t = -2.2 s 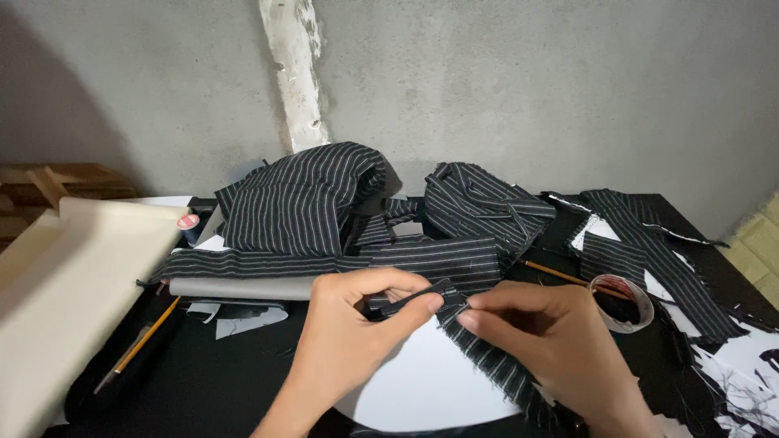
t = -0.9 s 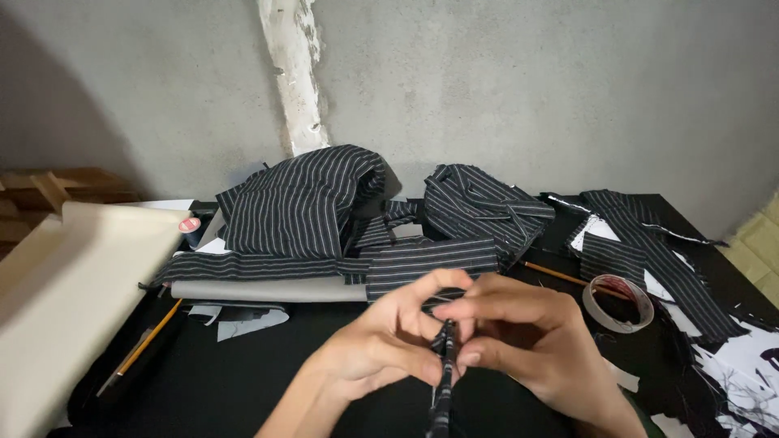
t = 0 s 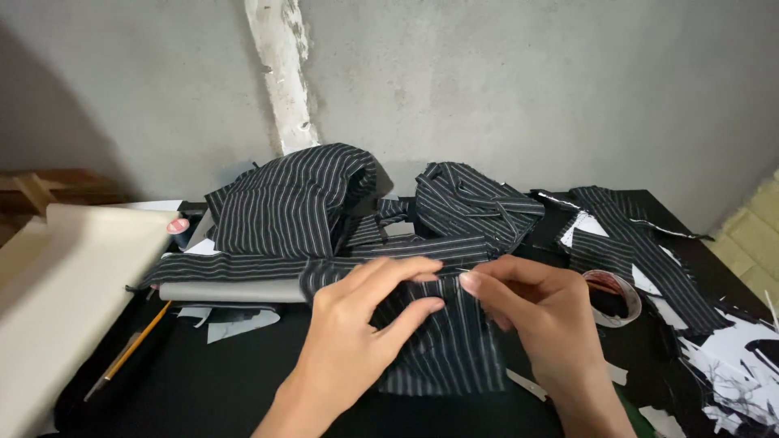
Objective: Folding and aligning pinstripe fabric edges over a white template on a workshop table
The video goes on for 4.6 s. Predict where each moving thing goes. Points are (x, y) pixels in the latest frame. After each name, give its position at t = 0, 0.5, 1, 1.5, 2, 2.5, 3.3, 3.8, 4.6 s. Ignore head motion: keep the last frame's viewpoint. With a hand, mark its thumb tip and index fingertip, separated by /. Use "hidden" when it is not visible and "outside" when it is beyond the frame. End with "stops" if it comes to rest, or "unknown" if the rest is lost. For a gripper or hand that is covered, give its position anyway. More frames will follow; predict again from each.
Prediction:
pinstripe fabric piece with white backing: (432, 331) (416, 362) (392, 347) (407, 365) (419, 361) (412, 370) (418, 366) (418, 365) (424, 365)
left hand: (440, 304)/(438, 260) (424, 306)/(427, 275) (377, 270)/(380, 234) (415, 307)/(421, 298) (436, 318)/(437, 301) (423, 308)/(424, 309) (420, 313)/(421, 279) (421, 315)/(422, 273) (429, 308)/(430, 289)
right hand: (466, 276)/(462, 289) (452, 281)/(447, 294) (412, 311)/(472, 312) (439, 297)/(437, 301) (453, 312)/(449, 310) (456, 306)/(441, 291) (445, 310)/(445, 317) (446, 303)/(453, 326) (442, 309)/(447, 324)

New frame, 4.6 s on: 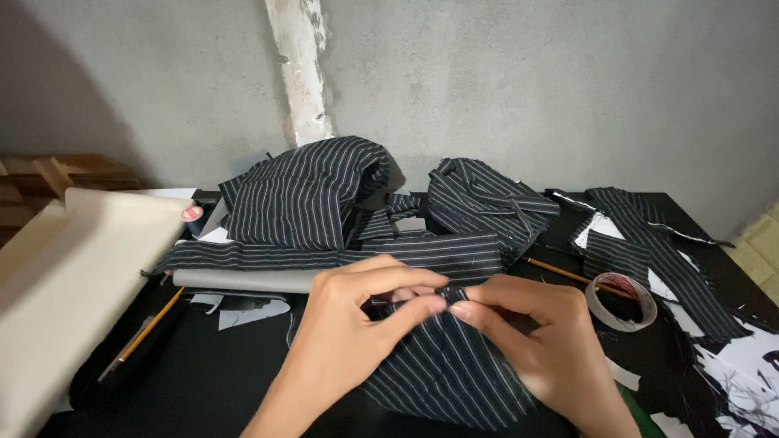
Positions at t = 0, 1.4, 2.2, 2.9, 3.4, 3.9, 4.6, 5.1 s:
pinstripe fabric piece with white backing: (438, 363) (445, 368) (445, 353) (448, 355) (432, 361) (438, 363) (448, 364) (451, 378)
sewing needle with thread: hidden (480, 277) hidden hidden (493, 306) (453, 332) (492, 300) (477, 327)
left hand: (445, 306)/(446, 286) (458, 316)/(453, 309) (439, 293)/(436, 284) (435, 292)/(435, 290) (451, 313)/(451, 310) (447, 304)/(449, 310) (446, 308)/(447, 318) (456, 320)/(455, 336)
right hand: (457, 307)/(461, 322) (480, 304)/(474, 300) (464, 304)/(467, 304) (473, 310)/(462, 288) (511, 303)/(491, 301) (477, 330)/(465, 319) (514, 300)/(503, 296) (498, 313)/(484, 317)

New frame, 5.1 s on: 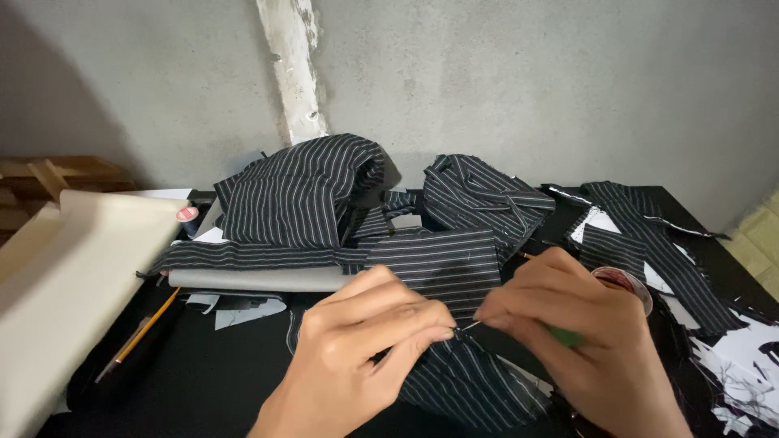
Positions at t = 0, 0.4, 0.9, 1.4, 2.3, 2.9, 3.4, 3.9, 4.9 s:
pinstripe fabric piece with white backing: (444, 377) (440, 391) (433, 397) (428, 395) (414, 379) (418, 371) (407, 364) (436, 391) (428, 365)
sewing needle with thread: (471, 325) (471, 334) (458, 325) hidden hidden hidden hidden (451, 345) (471, 310)
left hand: (449, 319)/(448, 334) (448, 322)/(452, 343) (454, 326)/(451, 343) (447, 322)/(448, 331) (418, 290)/(423, 301) (412, 284)/(417, 293) (401, 277)/(406, 290) (457, 324)/(453, 334) (424, 290)/(424, 306)
right hand: (492, 311)/(479, 315) (502, 303)/(481, 328) (478, 317)/(470, 330) (463, 318)/(453, 325) (432, 328)/(452, 308) (531, 266)/(527, 253) (706, 236)/(691, 244) (561, 286)/(531, 243) (505, 309)/(500, 314)

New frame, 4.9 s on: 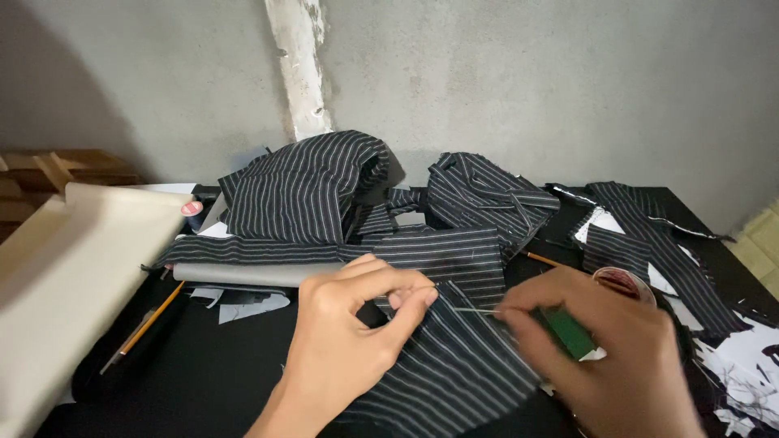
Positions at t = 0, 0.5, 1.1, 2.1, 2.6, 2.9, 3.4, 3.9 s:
pinstripe fabric piece with white backing: (432, 365) (421, 362) (422, 361) (430, 351) (373, 300) (375, 297) (429, 373) (426, 378)
sewing needle with thread: (476, 310) (458, 290) (460, 291) (455, 296) (371, 237) (383, 242) (463, 335) (463, 333)
left hand: (428, 290)/(429, 305) (425, 282)/(426, 298) (427, 285)/(426, 295) (442, 287)/(442, 293) (357, 227)/(361, 226) (370, 235)/(374, 230) (454, 305)/(454, 310) (449, 298)/(447, 312)
right hand: (510, 310)/(505, 314) (478, 316)/(473, 315) (477, 319)/(465, 318) (473, 330)/(471, 351) (676, 386)/(638, 383) unknown

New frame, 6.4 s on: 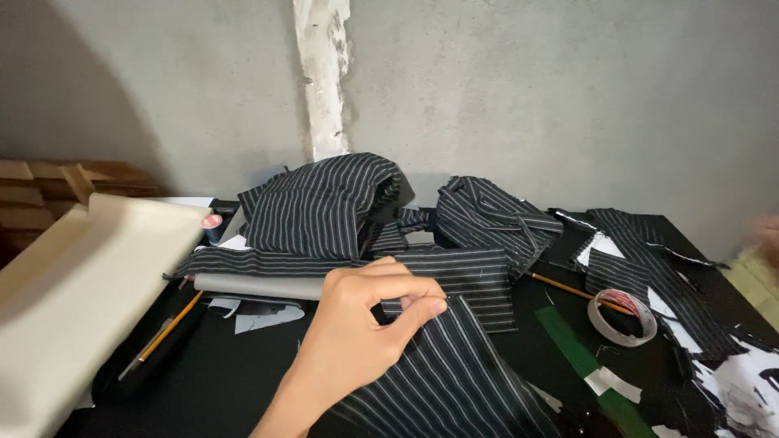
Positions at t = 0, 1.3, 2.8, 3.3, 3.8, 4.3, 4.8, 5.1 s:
pinstripe fabric piece with white backing: (426, 383) (457, 372) (477, 324) (458, 351) (469, 336) (475, 335) (464, 355) (471, 357)
left hand: (445, 301)/(445, 309) (464, 313)/(466, 315) (470, 286)/(464, 243) (458, 306)/(454, 271) (425, 270)/(426, 265) (424, 261)/(417, 222) (463, 298)/(467, 269) (484, 303)/(481, 272)

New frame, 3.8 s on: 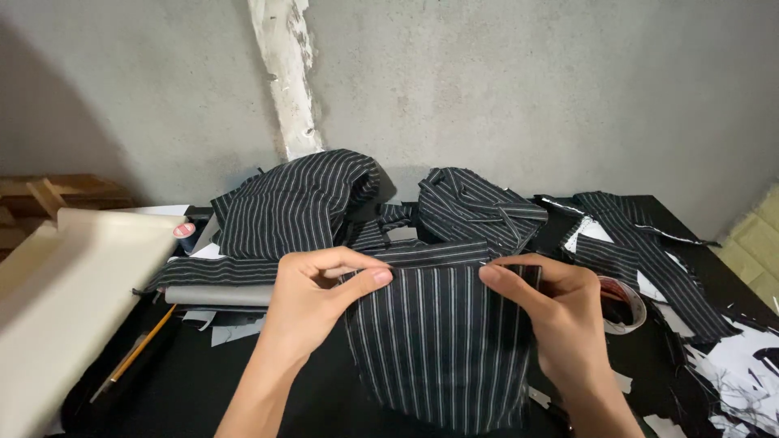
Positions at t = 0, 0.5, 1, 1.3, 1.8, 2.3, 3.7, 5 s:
pinstripe fabric piece with white backing: (438, 343) (444, 342) (427, 366) (435, 368) (434, 373) (435, 370) (398, 358) (392, 355)
sewing needle with thread: hidden hidden hidden (440, 290) (448, 293) (469, 290) (510, 386) (504, 406)
left hand: (388, 275)/(390, 270) (377, 269)/(367, 227) (423, 305)/(425, 274) (444, 310)/(438, 278) (437, 319)/(436, 293) (442, 322)/(441, 319) (434, 361)/(451, 357) (450, 358)/(470, 370)
right hand: (485, 270)/(485, 268) (480, 273)/(481, 271) (460, 300)/(453, 291) (464, 298)/(458, 298) (459, 305)/(453, 294) (468, 306)/(463, 297) (544, 393)/(525, 381) (553, 393)/(510, 384)

